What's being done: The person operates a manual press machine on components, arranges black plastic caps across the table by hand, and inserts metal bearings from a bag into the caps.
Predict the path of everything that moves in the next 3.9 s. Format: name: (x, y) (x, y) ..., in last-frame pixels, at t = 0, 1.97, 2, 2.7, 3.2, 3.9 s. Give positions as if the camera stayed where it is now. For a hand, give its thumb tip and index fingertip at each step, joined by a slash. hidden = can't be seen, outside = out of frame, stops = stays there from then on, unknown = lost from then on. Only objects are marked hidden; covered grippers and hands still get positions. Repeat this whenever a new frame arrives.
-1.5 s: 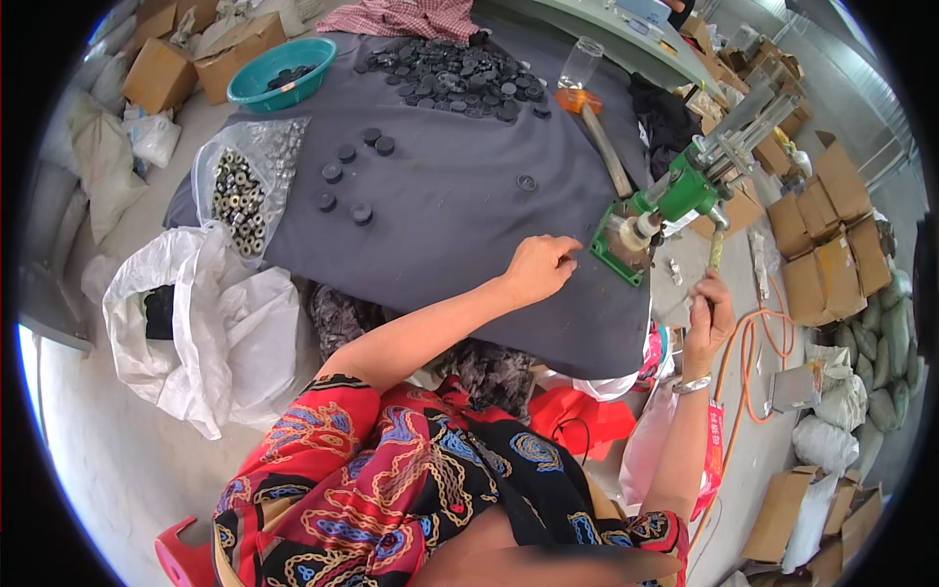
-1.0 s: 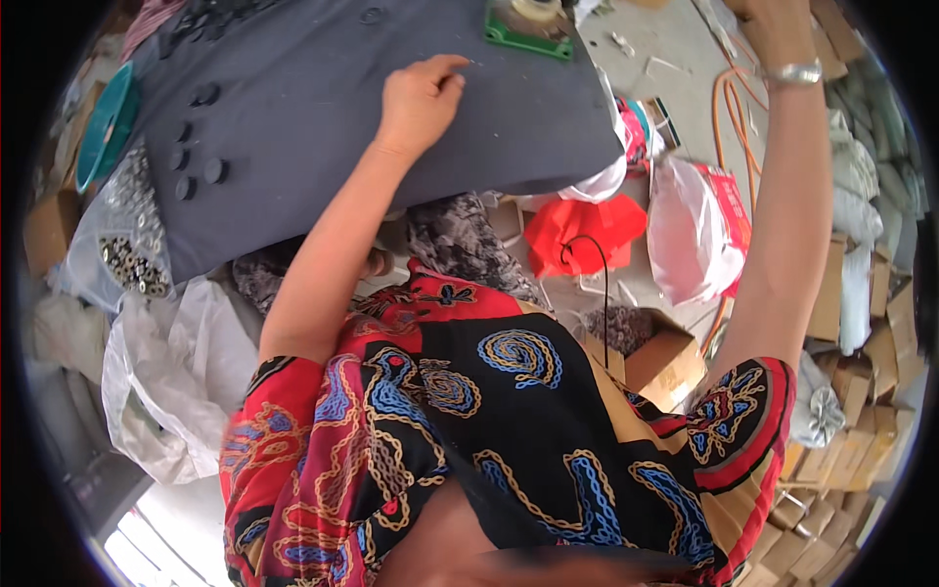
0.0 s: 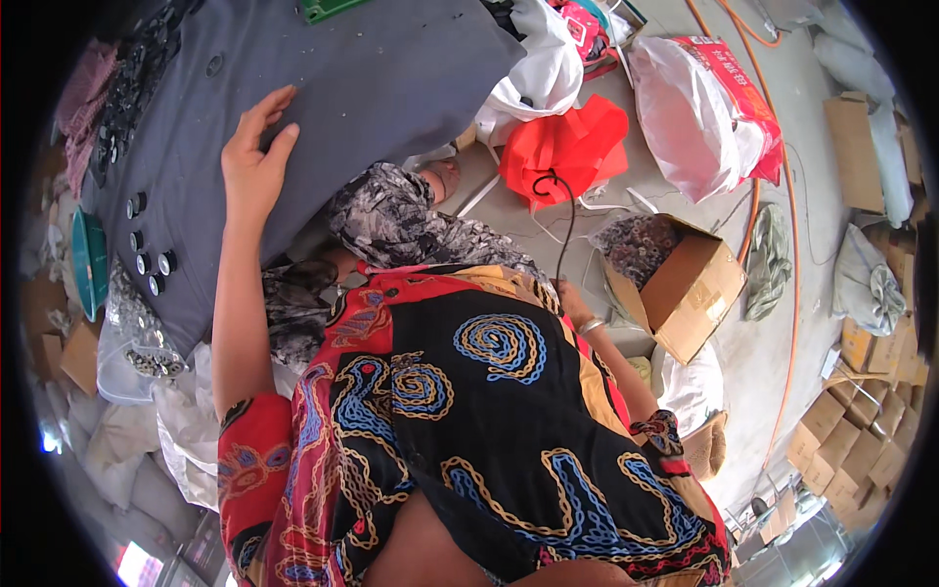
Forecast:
red phone: hidden hidden hidden (608, 199) (626, 145) (574, 111)
left hand: (287, 125)/(286, 88) (170, 265)/(166, 256) (168, 266)/(164, 257) (185, 229)/(182, 217) (234, 205)/(231, 194) (238, 204)/(237, 194)
right hand: (538, 292)/(535, 289) (490, 200)/(492, 201) (485, 193)/(487, 194) (599, 210)/(598, 209) (629, 122)/(617, 139) (576, 91)/(560, 108)

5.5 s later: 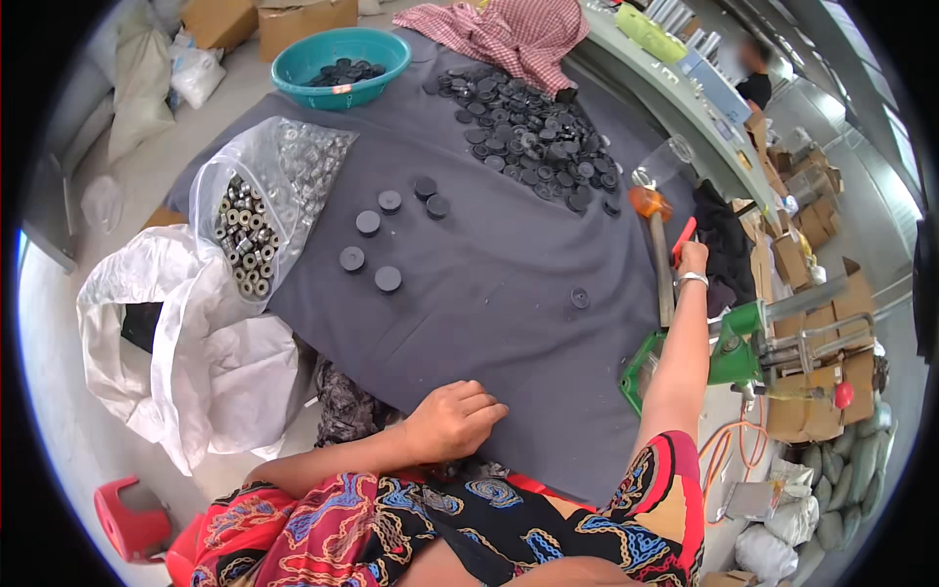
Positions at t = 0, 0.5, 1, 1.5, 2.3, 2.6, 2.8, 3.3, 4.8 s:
press lever with red knob: (804, 393) (804, 393) (806, 394) (799, 375) (797, 379) (797, 383) (801, 392) (772, 436) (792, 386)
black round cap assembly: (387, 279) (387, 279) (387, 279) (398, 270) (621, 341) (665, 367) (673, 372) hidden hidden
black round cap assembly: (437, 207) (437, 207) (437, 207) (437, 207) (437, 207) (437, 207) (437, 207) (437, 207) (470, 246)
left hand: (486, 420)/(499, 410) (488, 412)/(499, 406) (487, 396)/(498, 393) (396, 279)/(396, 256) (613, 352)/(634, 314) (652, 371)/(676, 337) (659, 373)/(687, 337) (666, 379)/(685, 334) (470, 250)/(473, 235)
right hand: (678, 246)/(676, 245) (660, 312)/(670, 287) (845, 394)/(845, 380) (857, 357)/(848, 346) (855, 358)/(849, 346) (853, 362)/(853, 342) (854, 371)/(854, 351) (801, 455)/(810, 433) (845, 377)/(845, 358)

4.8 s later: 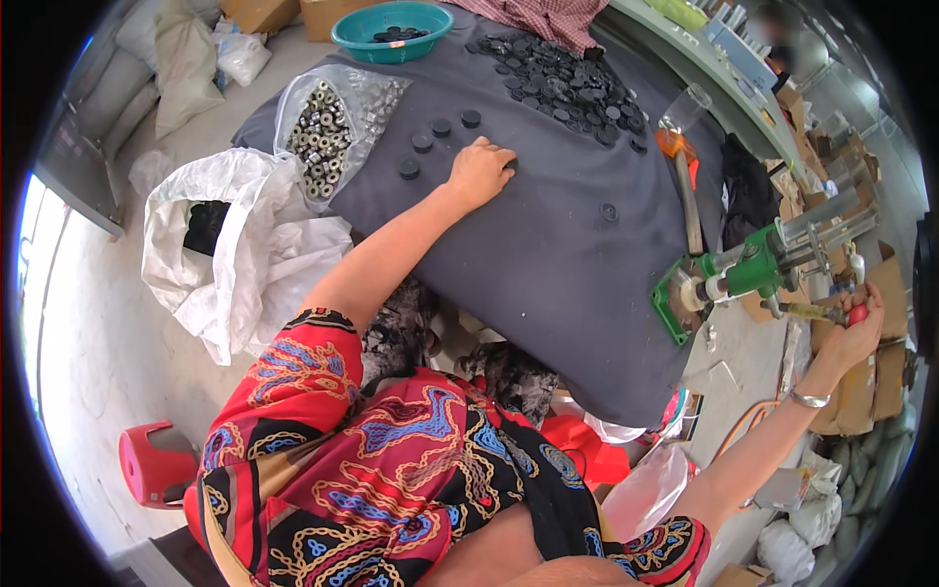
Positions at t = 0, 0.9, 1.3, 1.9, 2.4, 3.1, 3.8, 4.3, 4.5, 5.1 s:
press lever with red knob: (819, 311) (822, 315) (821, 314) (786, 342) (793, 335) (821, 309) (817, 331) (753, 359) (782, 335) (811, 319)
black round cap assembly: (511, 163) (678, 273) (698, 287) hidden hidden hidden hidden hidden hidden hidden
black round cap assembly: (471, 119) (471, 119) (471, 119) (471, 119) (471, 119) (582, 159) (704, 292) hidden hidden hidden
left hand: (510, 172)/(513, 160) (670, 281)/(680, 264) (689, 299)/(698, 278) (692, 300)/(703, 266) (525, 137)/(530, 119) (575, 168)/(581, 142) (694, 303)/(715, 257) (638, 242)/(659, 210) (518, 145)/(516, 134) (458, 138)/(460, 132)
right hand: (870, 300)/(867, 281) (875, 299)/(869, 278) (875, 301)/(869, 279) (804, 372)/(803, 357) (820, 361)/(818, 350) (879, 289)/(865, 289) (872, 333)/(854, 332) (745, 383)/(736, 386) (802, 365)/(787, 369) (865, 309)/(852, 313)

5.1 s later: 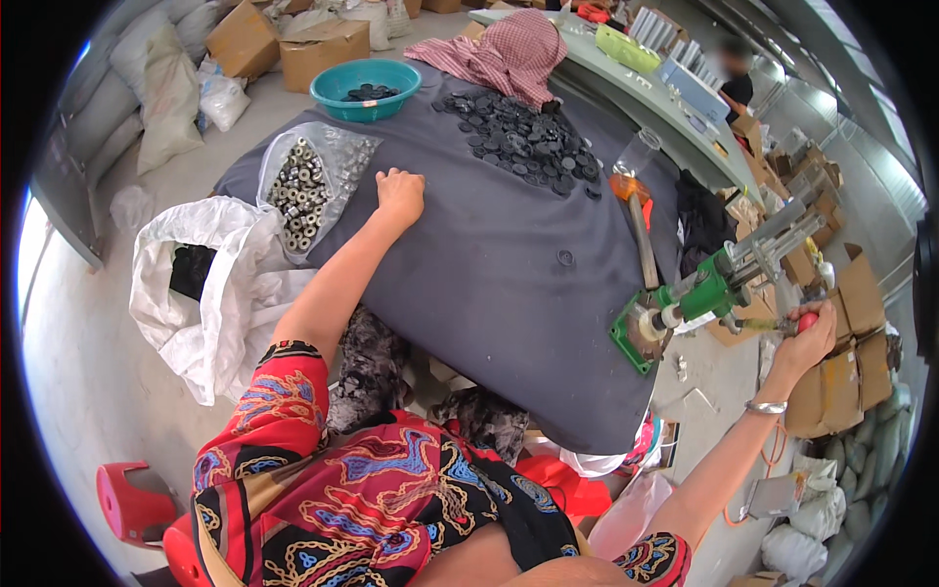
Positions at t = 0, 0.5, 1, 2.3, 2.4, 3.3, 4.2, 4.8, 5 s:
press lever with red knob: (770, 324) (774, 327) (773, 333) (771, 319) (771, 320) (776, 324) (721, 367) (771, 321) (771, 324)
black round cap assembly: (415, 179) (642, 306) (659, 317) hidden hidden hidden hidden hidden hidden
black round cap assembly: (386, 196) (386, 196) (386, 196) (388, 194) (388, 197) (656, 315) hidden hidden hidden
left hand: (415, 193)/(417, 187) (629, 316)/(646, 283) (649, 330)/(661, 285) (390, 205)/(386, 196) (388, 206)/(385, 195) (641, 323)/(666, 284) (557, 272)/(569, 241) (377, 234)/(378, 209) (382, 238)/(382, 214)
right hand: (826, 301)/(812, 308) (833, 301)/(817, 306) (833, 315)/(816, 318) (829, 296)/(814, 306) (829, 297)/(814, 307) (836, 298)/(819, 302) (718, 404)/(704, 405) (828, 302)/(813, 311) (829, 300)/(815, 308)

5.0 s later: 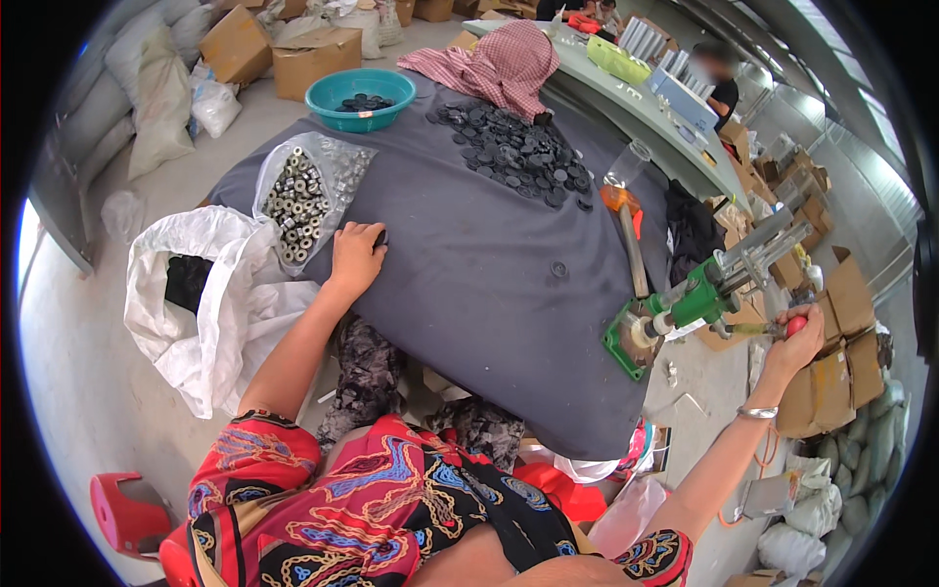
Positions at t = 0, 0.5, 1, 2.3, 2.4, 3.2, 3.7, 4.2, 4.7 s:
press lever with red knob: (759, 329) (764, 329) (757, 333) (768, 306) stops
black round cap assembly: (379, 238) (628, 306) (651, 322) hidden hidden hidden hidden hidden hidden
single black plastic cap: (558, 270) (558, 270) (558, 270) (558, 270) (558, 270) (549, 240) (544, 223) hidden hidden
left hand: (385, 249)/(384, 226) (619, 317)/(635, 281) (645, 334)/(657, 293) (509, 297)/(517, 287) (508, 296)/(516, 286) (485, 305)/(492, 266) (483, 317)/(496, 278) (460, 116)/(450, 107) (490, 120)/(484, 111)
right hand: (814, 305)/(800, 313) (821, 306)/(806, 312) (813, 322)/(797, 327) (783, 285)/(797, 290) (770, 286)/(791, 291) (561, 280)/(563, 266) (541, 228)/(546, 219) (532, 241)/(539, 231) (537, 246)/(544, 234)

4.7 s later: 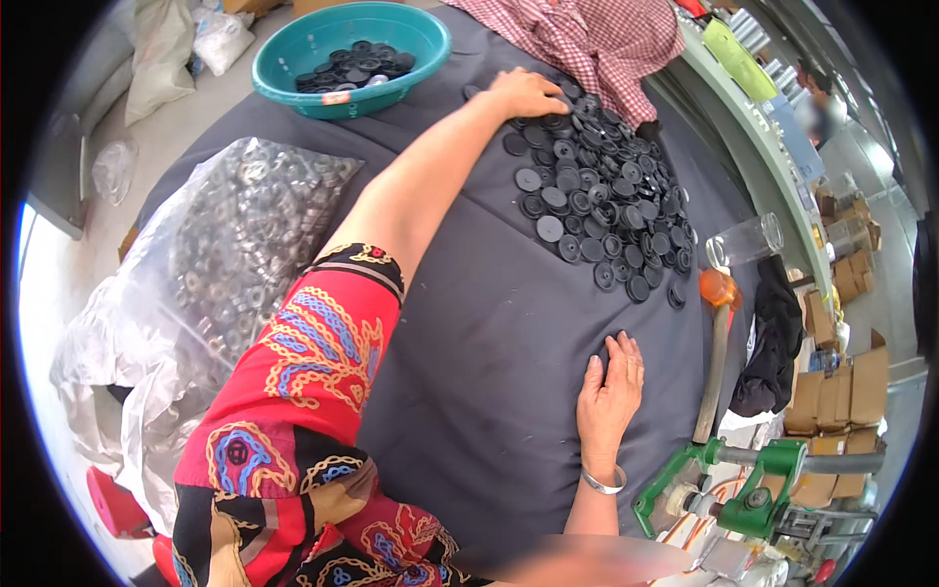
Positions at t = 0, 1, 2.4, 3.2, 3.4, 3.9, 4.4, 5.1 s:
bunch of black plastic caps: (550, 144) (533, 346) (522, 373) stops
single black plastic cap: (471, 92) (471, 92) (471, 92) (471, 92) (471, 92) (476, 101) (476, 284) hidden
left hand: (567, 111)/(560, 92) (529, 344)/(545, 318) (467, 337)/(469, 326) (462, 354)/(463, 337) (465, 355)/(468, 331) (466, 356)/(470, 334) (457, 320)/(457, 309) (480, 378)/(495, 325)
right hand: (596, 360)/(612, 342) (604, 344)/(602, 328) (501, 223)/(504, 197) (553, 139)/(569, 116) (556, 150)/(578, 133) (478, 99)/(492, 80) (495, 257)/(494, 232) (522, 427)/(553, 381)

